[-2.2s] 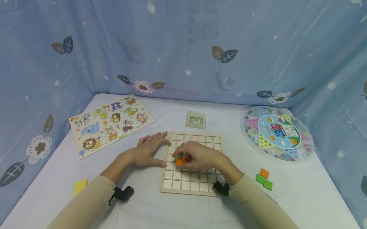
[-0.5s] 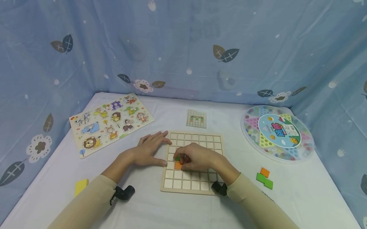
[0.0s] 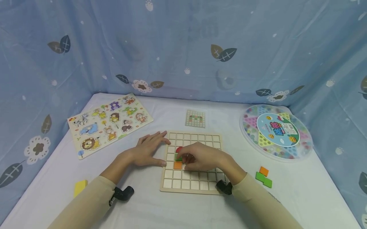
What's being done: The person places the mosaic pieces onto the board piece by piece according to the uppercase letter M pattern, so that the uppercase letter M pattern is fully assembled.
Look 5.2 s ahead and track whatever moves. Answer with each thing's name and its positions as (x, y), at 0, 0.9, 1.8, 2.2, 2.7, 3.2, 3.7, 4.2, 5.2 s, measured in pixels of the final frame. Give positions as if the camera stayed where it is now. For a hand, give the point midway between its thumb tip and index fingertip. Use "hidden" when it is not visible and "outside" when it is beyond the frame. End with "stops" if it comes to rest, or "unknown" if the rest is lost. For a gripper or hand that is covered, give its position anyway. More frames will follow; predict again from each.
green square mosaic tile: (260, 177) (260, 177) (260, 177) (260, 177) (260, 177) (260, 176) (255, 168) (247, 163) (227, 148)
right hand: (182, 166) (206, 161) (239, 164) (249, 168) (254, 172) (256, 174) (253, 168) (247, 163) (226, 150)

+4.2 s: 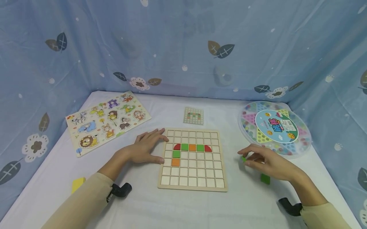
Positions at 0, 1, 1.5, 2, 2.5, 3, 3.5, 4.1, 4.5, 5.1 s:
green square mosaic tile: (244, 160) (224, 146) (213, 146) (203, 148) (196, 151) (194, 153) (192, 154) stops
right hand: (245, 160) (224, 147) (214, 148) (202, 150) (195, 153) (193, 154) (190, 155) (190, 155) (191, 156) (200, 157)

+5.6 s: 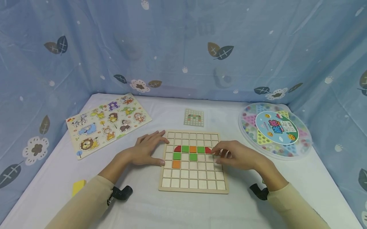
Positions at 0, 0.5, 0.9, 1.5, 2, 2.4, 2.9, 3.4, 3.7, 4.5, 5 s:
green square mosaic tile: (267, 180) (267, 180) (267, 180) (267, 180) (267, 180) (267, 180) (263, 171) (254, 162) (249, 159) (233, 154) (224, 153)
right hand: (215, 159) (233, 162) (247, 166) (259, 172) (265, 179) (266, 181) (264, 172) (256, 164) (250, 160) (234, 155) (224, 155)

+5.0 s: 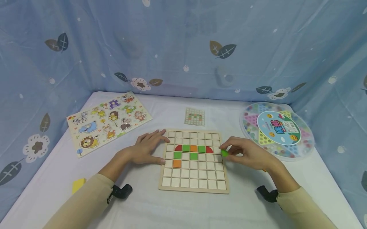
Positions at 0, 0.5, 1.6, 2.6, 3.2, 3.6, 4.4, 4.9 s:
green square mosaic tile: (225, 153) (217, 155) (209, 155) stops
right hand: (225, 155) (216, 157) (207, 158) (210, 160) (215, 159) (227, 159) (247, 160) (258, 165)

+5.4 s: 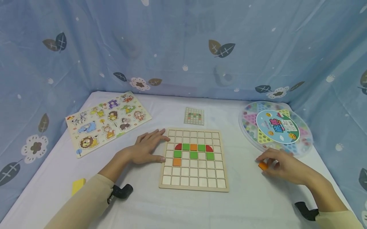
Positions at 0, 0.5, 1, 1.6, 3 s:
orange square mosaic tile: (263, 167) (263, 168) (253, 161) (243, 156) (213, 160)
right hand: (262, 168) (263, 170) (255, 163) (245, 157) (213, 162)

